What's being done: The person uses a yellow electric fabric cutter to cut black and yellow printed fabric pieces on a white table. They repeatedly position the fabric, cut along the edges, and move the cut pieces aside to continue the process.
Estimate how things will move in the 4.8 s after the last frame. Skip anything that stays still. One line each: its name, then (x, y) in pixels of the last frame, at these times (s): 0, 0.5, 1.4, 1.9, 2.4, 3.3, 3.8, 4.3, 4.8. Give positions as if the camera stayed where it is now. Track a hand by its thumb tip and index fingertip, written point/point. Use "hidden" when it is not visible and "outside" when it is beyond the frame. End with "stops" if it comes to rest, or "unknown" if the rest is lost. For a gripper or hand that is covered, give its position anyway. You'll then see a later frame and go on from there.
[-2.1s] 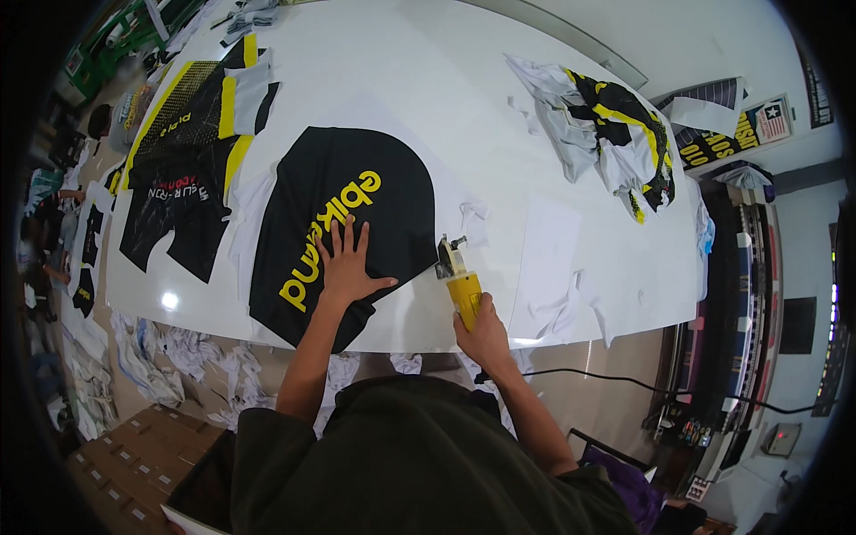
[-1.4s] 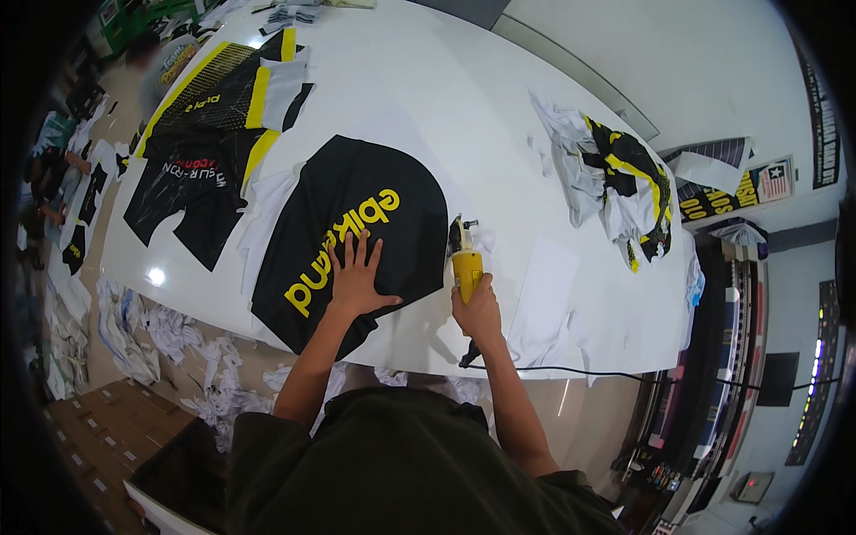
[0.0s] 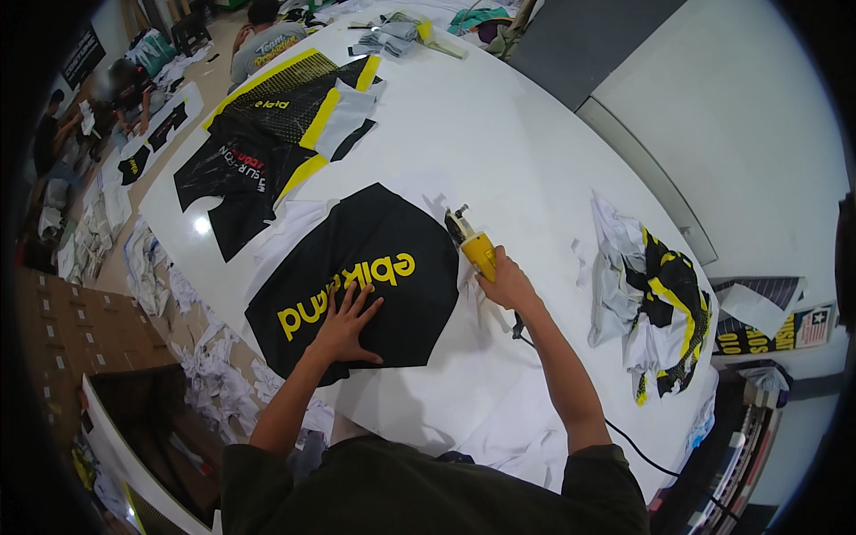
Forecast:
yellow electric fabric cutter: (476, 247) (458, 216) (418, 189) (403, 180) (539, 253) (590, 406) (501, 401) (453, 397) (458, 344)
black ebike land sleeve panel: (356, 284) (355, 284) (355, 286) (355, 287) (360, 277) (431, 283) (375, 274) (373, 284) (375, 283)
white fabric offcut strip: (288, 231) (288, 231) (288, 231) (288, 231) (288, 229) (560, 246) stops
right hand: (481, 279)/(497, 256) (470, 245)/(479, 220) (434, 216)/(440, 188) (419, 209)/(423, 177) (535, 278)/(549, 269) (579, 420)/(585, 416) (492, 425)/(515, 413) (442, 422)/(467, 414) (445, 368)/(470, 363)

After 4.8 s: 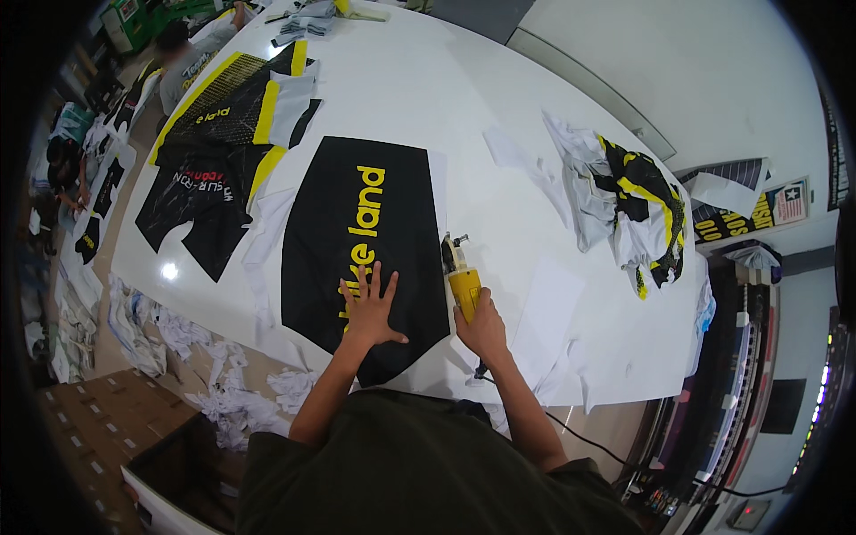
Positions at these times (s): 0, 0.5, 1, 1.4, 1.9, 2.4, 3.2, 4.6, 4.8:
yellow electric fabric cutter: (463, 282) (455, 228) (449, 182) (447, 149) (541, 281) (588, 406) (630, 375) (653, 346) (653, 346)
black ebike land sleeve panel: (364, 252) (366, 250) (367, 249) (368, 248) (272, 142) (284, 101) (284, 101) hidden hidden
printed fabric with SUR-RON jersey front panel: (626, 203) (626, 203) (626, 203) (626, 203) (626, 203) (626, 203) (626, 203) (649, 227) (665, 246)
right hand: (459, 309)/(480, 297) (453, 257)/(474, 247) (447, 210)/(470, 201) (445, 175)/(470, 164) (533, 294)/(539, 298) (569, 413)/(568, 416) (617, 376)/(611, 380) (621, 296)/(631, 301) (622, 298)/(635, 302)

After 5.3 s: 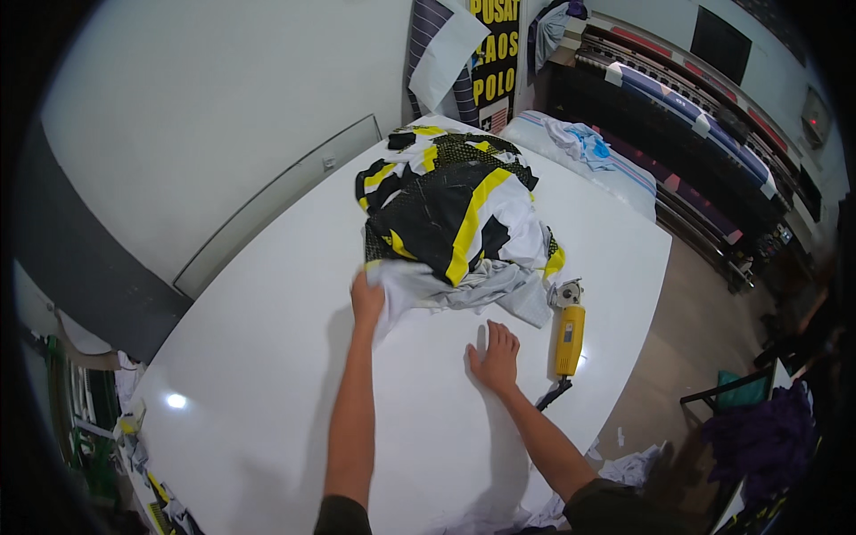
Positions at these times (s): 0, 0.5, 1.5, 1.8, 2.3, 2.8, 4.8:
printed fabric with SUR-RON jersey front panel: (452, 230) (269, 67) outside outside outside outside (305, 530)
crumpled black, yellow and white fabric: (461, 147) (461, 147) (429, 212) (436, 185) (443, 202) stops
right hand: (463, 349)/(483, 322) (462, 333)/(499, 303) (395, 306)/(407, 279) (421, 134)/(447, 117) outside (308, 510)/(299, 506) (398, 292)/(415, 289)

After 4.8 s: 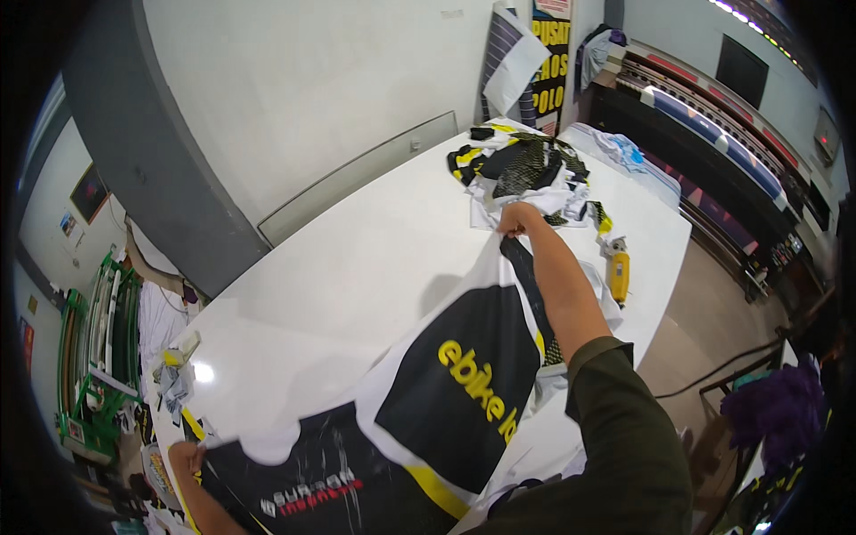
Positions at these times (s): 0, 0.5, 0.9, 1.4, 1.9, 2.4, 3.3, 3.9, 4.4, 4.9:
yellow electric fabric cutter: (618, 273) (618, 273) (618, 273) (618, 273) (618, 269) (635, 343) (497, 484) (462, 455) (409, 408) (370, 363)
printed fabric with SUR-RON jersey front panel: (374, 455) (304, 382) (309, 394) (334, 416) (336, 413) (324, 439) (339, 441) (335, 440) (326, 438) (324, 433)
printed fabric section with sleeve and yellow stripe: (471, 374) (409, 282) (431, 282) (455, 295) (452, 284) stops
left hand: (182, 449)/(176, 446) (292, 430)/(262, 419) (343, 488)/(295, 471) (351, 526)/(296, 503) (355, 512)/(306, 495) (474, 453)/(432, 425) (388, 530)/(335, 512) stops
right hand: (494, 230)/(505, 230) (458, 303)/(458, 283) (540, 311)/(534, 292) (554, 348)/(547, 327) (607, 273)/(612, 285) (633, 352)/(632, 343) (518, 495)/(528, 470) (485, 464)/(495, 441) (436, 417)/(445, 397) (395, 375)/(405, 353)

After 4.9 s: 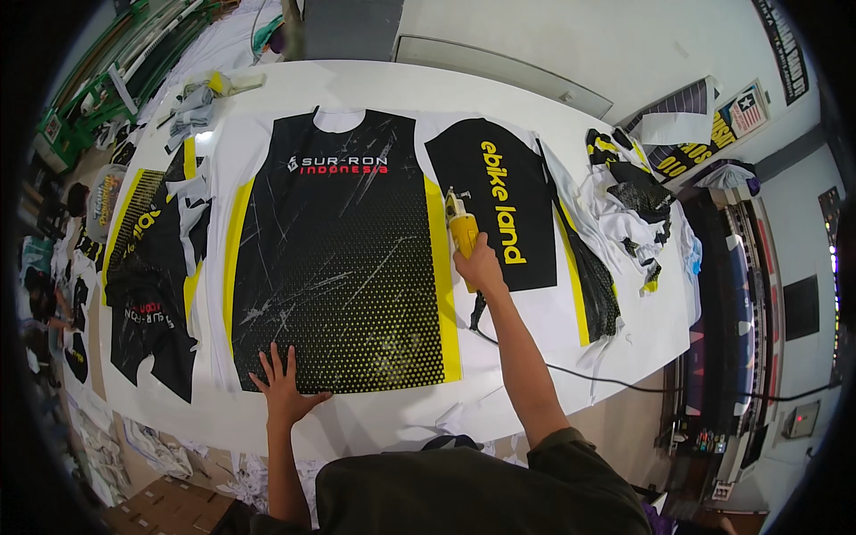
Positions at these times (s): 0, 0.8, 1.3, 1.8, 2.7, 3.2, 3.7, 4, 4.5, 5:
yellow electric fabric cutter: (463, 227) (453, 184) (446, 163) (435, 137) (501, 361) (450, 367) (440, 355) (435, 345) (432, 324) (441, 300)
printed fabric with SUR-RON jersey front panel: (342, 257) (338, 251) (338, 248) (337, 246) (307, 287) (305, 312) (302, 317) (302, 315) stops
left hand: (331, 400)/(288, 348) (331, 406)/(287, 353) (333, 409)/(287, 355) (336, 410)/(290, 360) (376, 397)/(337, 351) (363, 432)/(328, 376) (365, 430)/(331, 376) (366, 431)/(333, 376) (371, 431)/(338, 378) (376, 436)/(345, 383)
right hand: (458, 254)/(478, 243) (454, 208)/(474, 196) (445, 184)/(465, 172) (433, 152)/(453, 143) (505, 386)/(523, 363) (455, 395)/(474, 369) (443, 381)/(464, 358) (434, 371)/(457, 354) (427, 347)/(451, 340) (431, 316)/(464, 315)

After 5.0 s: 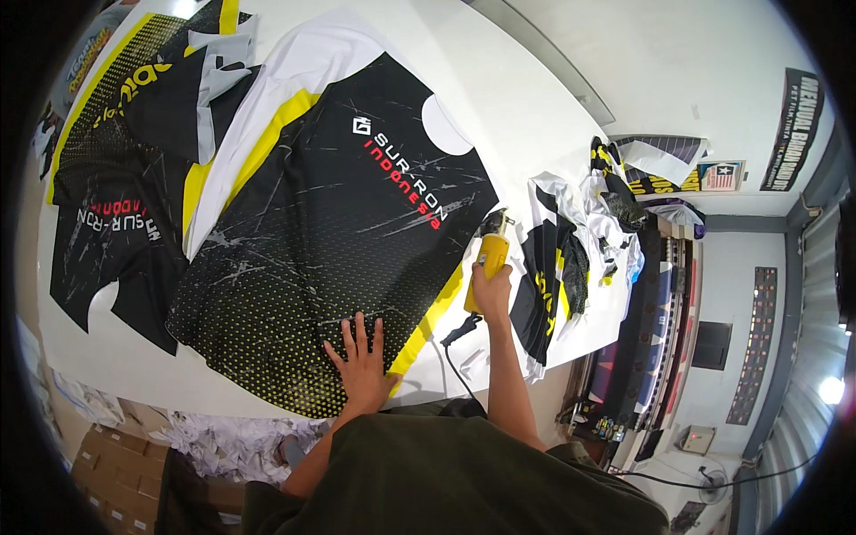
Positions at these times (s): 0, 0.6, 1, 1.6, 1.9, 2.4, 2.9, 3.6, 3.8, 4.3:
yellow electric fabric cutter: (491, 251) (506, 229) (529, 213) (461, 357) (454, 338) (456, 326) (458, 275) (448, 308) (442, 278) (431, 216)
printed fabric with SUR-RON jersey front panel: (337, 234) (331, 241) (325, 231) (314, 236) (309, 244) (306, 245) (305, 241) (286, 251) stops
left hand: (400, 381)/(377, 322) (402, 378)/(382, 322) (375, 376)/(358, 315) (346, 328)/(321, 261) (337, 339)/(310, 267) (337, 338)/(313, 266) (337, 340)/(313, 269) (318, 352)/(298, 282) (339, 346)/(330, 275) (343, 349)/(331, 277)
right hand: (476, 263)/(498, 269) (492, 236)/(514, 245) (516, 222)/(536, 231) (459, 382)/(478, 362) (451, 366)/(472, 347) (451, 353)/(472, 334) (451, 304)/(470, 292) (451, 334)/(468, 311) (442, 310)/(460, 289) (429, 247)/(448, 230)

